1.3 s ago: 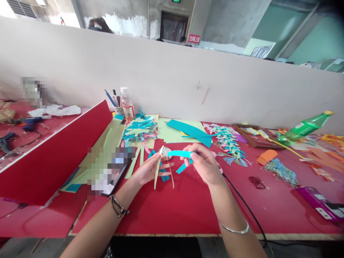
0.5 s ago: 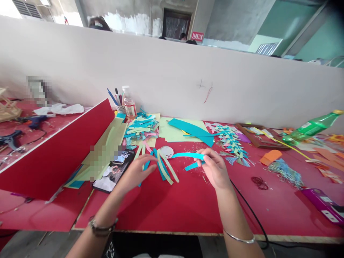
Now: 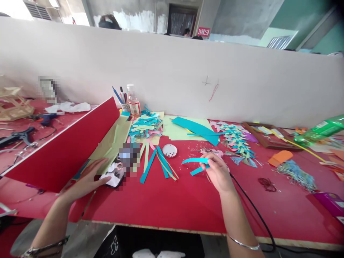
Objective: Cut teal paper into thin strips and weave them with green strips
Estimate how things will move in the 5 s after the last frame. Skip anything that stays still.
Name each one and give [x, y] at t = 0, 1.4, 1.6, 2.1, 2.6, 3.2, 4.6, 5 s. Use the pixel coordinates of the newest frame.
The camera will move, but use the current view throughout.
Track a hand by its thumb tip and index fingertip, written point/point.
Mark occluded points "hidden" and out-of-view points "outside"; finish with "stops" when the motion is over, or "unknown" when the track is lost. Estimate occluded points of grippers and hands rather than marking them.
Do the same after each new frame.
folded teal paper strip: [197, 161] [196, 163] [196, 162] [195, 162] [196, 162] [195, 162] [194, 163] [196, 149]
left hand: [109, 175]/[107, 160] [109, 175]/[108, 160] [108, 173]/[107, 161] [109, 174]/[107, 160] [108, 171]/[106, 160] [117, 168]/[113, 159] [171, 162]/[166, 147] [164, 157]/[162, 147]
right hand: [208, 160]/[206, 165] [205, 162]/[204, 166] [205, 162]/[204, 166] [205, 162]/[203, 166] [205, 161]/[203, 166] [204, 162]/[202, 166] [204, 162]/[203, 167] [199, 154]/[201, 156]

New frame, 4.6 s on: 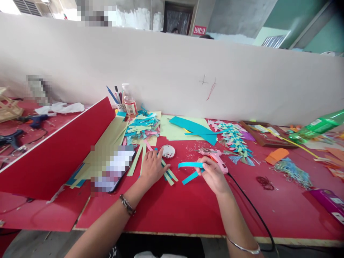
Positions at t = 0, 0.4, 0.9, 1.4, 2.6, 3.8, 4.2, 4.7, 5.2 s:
folded teal paper strip: [192, 165] [194, 150] [179, 153] [183, 154] [180, 177] [176, 158] [177, 158] [172, 156] [172, 162]
folded light green paper strip: [168, 173] [164, 169] [164, 167] [155, 169] [152, 169] [155, 173] [160, 172] [156, 172] [155, 172]
left hand: [170, 163]/[164, 148] [162, 158]/[160, 148] [166, 155]/[165, 150] [162, 150]/[165, 149] [161, 149]/[160, 150] [169, 155]/[173, 150] [173, 162]/[174, 150] [169, 155]/[168, 155] [166, 154]/[165, 160]
right hand: [203, 164]/[202, 168] [198, 156]/[200, 158] [177, 160]/[174, 156] [183, 158]/[177, 157] [194, 187]/[196, 197] [169, 155]/[172, 153] [172, 160]/[172, 148] [172, 160]/[170, 150] [173, 160]/[175, 167]

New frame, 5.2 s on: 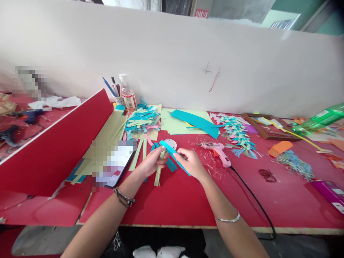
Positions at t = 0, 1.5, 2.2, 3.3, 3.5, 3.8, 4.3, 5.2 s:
folded light green paper strip: [159, 169] [158, 162] stops
right hand: [175, 154]/[177, 161] [172, 154]/[172, 157] [173, 154]/[172, 156] [173, 154]/[172, 156] [173, 154]/[172, 155] [173, 154]/[172, 155] [173, 154]/[172, 156] [171, 155]/[170, 159]

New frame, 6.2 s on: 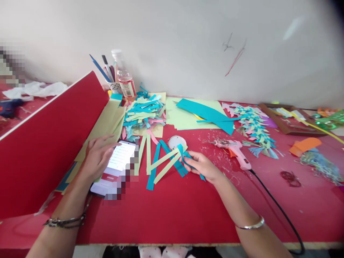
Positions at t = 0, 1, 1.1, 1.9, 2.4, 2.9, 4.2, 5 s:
left hand: [111, 148]/[120, 144] [107, 147]/[117, 155] [108, 147]/[117, 153] [110, 148]/[119, 151] [109, 148]/[119, 152] [107, 152]/[120, 155] [106, 157]/[120, 155] [186, 159]/[182, 161]
right hand: [183, 158]/[182, 162] [183, 157]/[182, 162] [183, 158]/[183, 163] [183, 159]/[182, 164] [183, 159]/[182, 164] [183, 159]/[182, 163] [184, 158]/[180, 162] [182, 165]/[182, 167]

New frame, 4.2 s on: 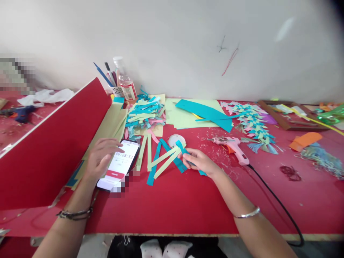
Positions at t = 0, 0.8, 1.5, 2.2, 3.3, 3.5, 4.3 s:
folded teal paper strip: [187, 155] [186, 153] [194, 159] [195, 166] [200, 173] [200, 173] [198, 179]
folded light green paper strip: [166, 160] [167, 164] [165, 173] [163, 172] [161, 175] [160, 176] [178, 151]
left hand: [110, 154]/[123, 153] [184, 155]/[181, 157] [185, 159]/[182, 162] [182, 152]/[180, 160] [183, 157]/[181, 165] [182, 156]/[182, 163] [190, 166]/[187, 169]
right hand: [182, 154]/[179, 159] [180, 161]/[181, 163] [188, 159]/[187, 164] [184, 155]/[185, 154] [185, 154]/[183, 156] [185, 155]/[184, 157] [189, 162]/[187, 162]

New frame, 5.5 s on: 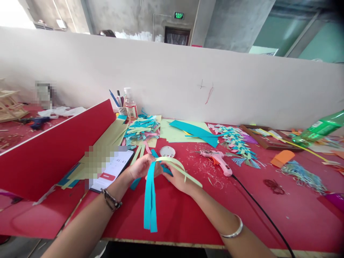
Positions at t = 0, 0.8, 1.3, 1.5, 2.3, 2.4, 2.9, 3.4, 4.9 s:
folded teal paper strip: [150, 193] [177, 180] [181, 177] [181, 176] [179, 182] [179, 182] [181, 179] [185, 169] [185, 165]
folded light green paper strip: [177, 167] [170, 152] [169, 150] [168, 149] [172, 152] [170, 151] [161, 147] [169, 156] [164, 152]
left hand: [157, 158]/[148, 175] [165, 155]/[162, 165] [165, 156]/[162, 165] [166, 157]/[163, 165] [166, 158]/[166, 155] [166, 158]/[164, 159] [161, 151]/[162, 155] [168, 161]/[166, 164] [158, 149]/[157, 155]
right hand: [164, 172]/[160, 163] [167, 164]/[167, 167] [170, 160]/[170, 164] [171, 159]/[171, 164] [166, 168]/[166, 170] [167, 167]/[167, 170] [169, 161]/[169, 165] [179, 151]/[179, 155] [184, 149]/[181, 155]

